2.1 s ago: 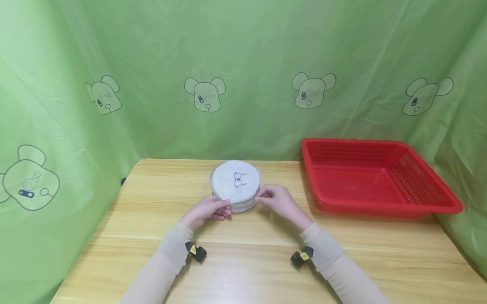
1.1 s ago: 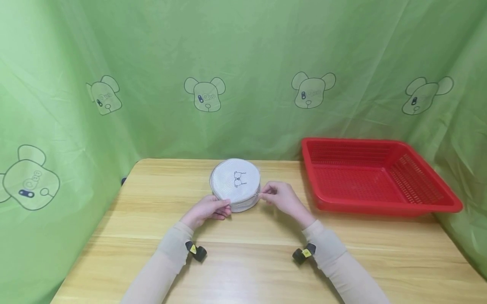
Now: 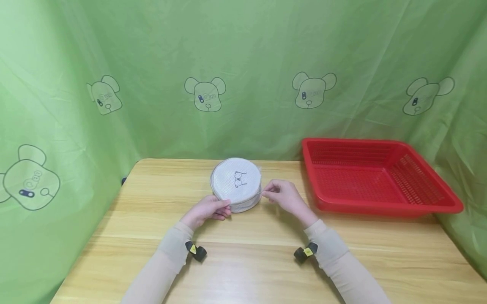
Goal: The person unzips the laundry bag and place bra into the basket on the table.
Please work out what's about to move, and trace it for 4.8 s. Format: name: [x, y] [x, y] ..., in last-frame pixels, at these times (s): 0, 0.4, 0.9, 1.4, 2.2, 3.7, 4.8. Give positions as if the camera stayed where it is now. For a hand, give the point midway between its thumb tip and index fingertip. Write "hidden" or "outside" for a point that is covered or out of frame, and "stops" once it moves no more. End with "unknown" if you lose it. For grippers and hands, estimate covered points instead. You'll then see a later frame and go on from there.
left hand: [243, 205] [243, 206] [243, 207] [244, 208] [244, 208] [230, 190] [229, 194]
right hand: [275, 193] [276, 191] [277, 190] [277, 189] [277, 190] [267, 183] [240, 194]

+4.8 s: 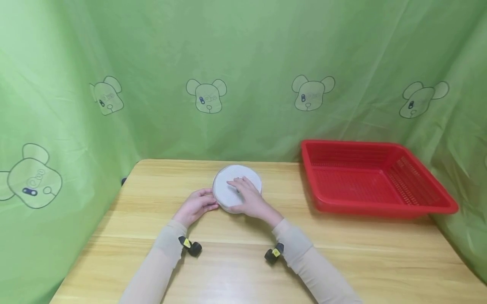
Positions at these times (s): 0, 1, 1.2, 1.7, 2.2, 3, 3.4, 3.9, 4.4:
right hand: [240, 194] [245, 197] [245, 196] [243, 196] [243, 196] [245, 194] [248, 189] [251, 186] [254, 183]

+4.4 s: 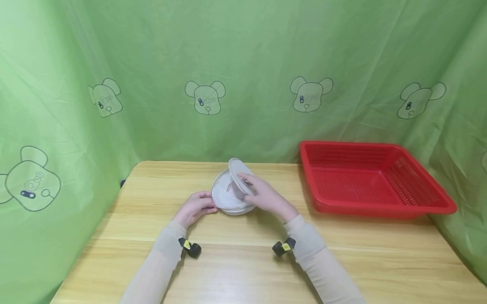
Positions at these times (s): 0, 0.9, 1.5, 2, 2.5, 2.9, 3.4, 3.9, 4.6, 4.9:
right hand: [253, 184] [264, 176] [277, 169] [293, 168] [298, 172] [301, 178] [304, 183] [307, 186] [306, 187] [298, 189]

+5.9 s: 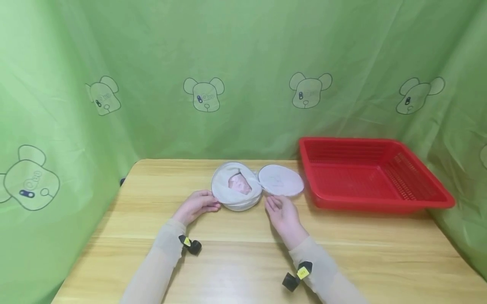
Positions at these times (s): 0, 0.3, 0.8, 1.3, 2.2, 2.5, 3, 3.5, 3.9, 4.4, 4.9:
right hand: [287, 196] [287, 198] [290, 192] [280, 175] [248, 175] [245, 178] [248, 180] [249, 184] stops

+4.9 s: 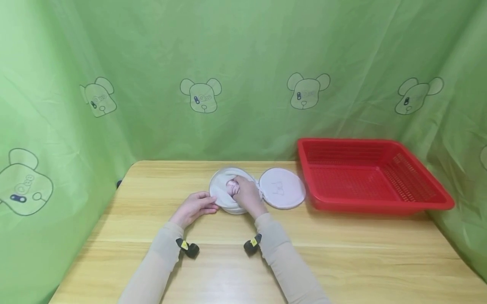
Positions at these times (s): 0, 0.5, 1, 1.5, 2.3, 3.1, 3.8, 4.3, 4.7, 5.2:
pink satin bra: [233, 187] [237, 186] [238, 183] [234, 186] [231, 190] [239, 179] [243, 174] [245, 170] [247, 167] [247, 165]
right hand: [246, 188] [249, 186] [249, 184] [246, 188] [245, 189] [252, 179] [255, 173] [257, 168] [260, 164] [260, 161]

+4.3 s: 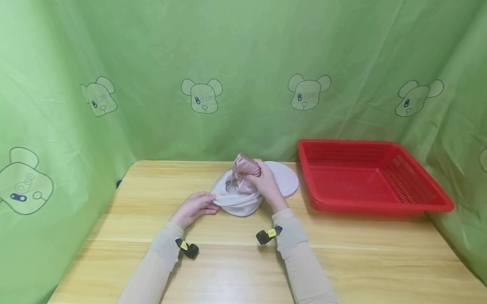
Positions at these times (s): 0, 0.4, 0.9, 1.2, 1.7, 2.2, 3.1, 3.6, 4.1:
pink satin bra: [246, 171] [248, 167] [248, 166] [248, 163] [252, 156] [260, 148] [283, 132] [310, 119] [338, 117]
right hand: [257, 169] [260, 164] [261, 162] [260, 160] [261, 153] [270, 145] [290, 129] [316, 118] [344, 115]

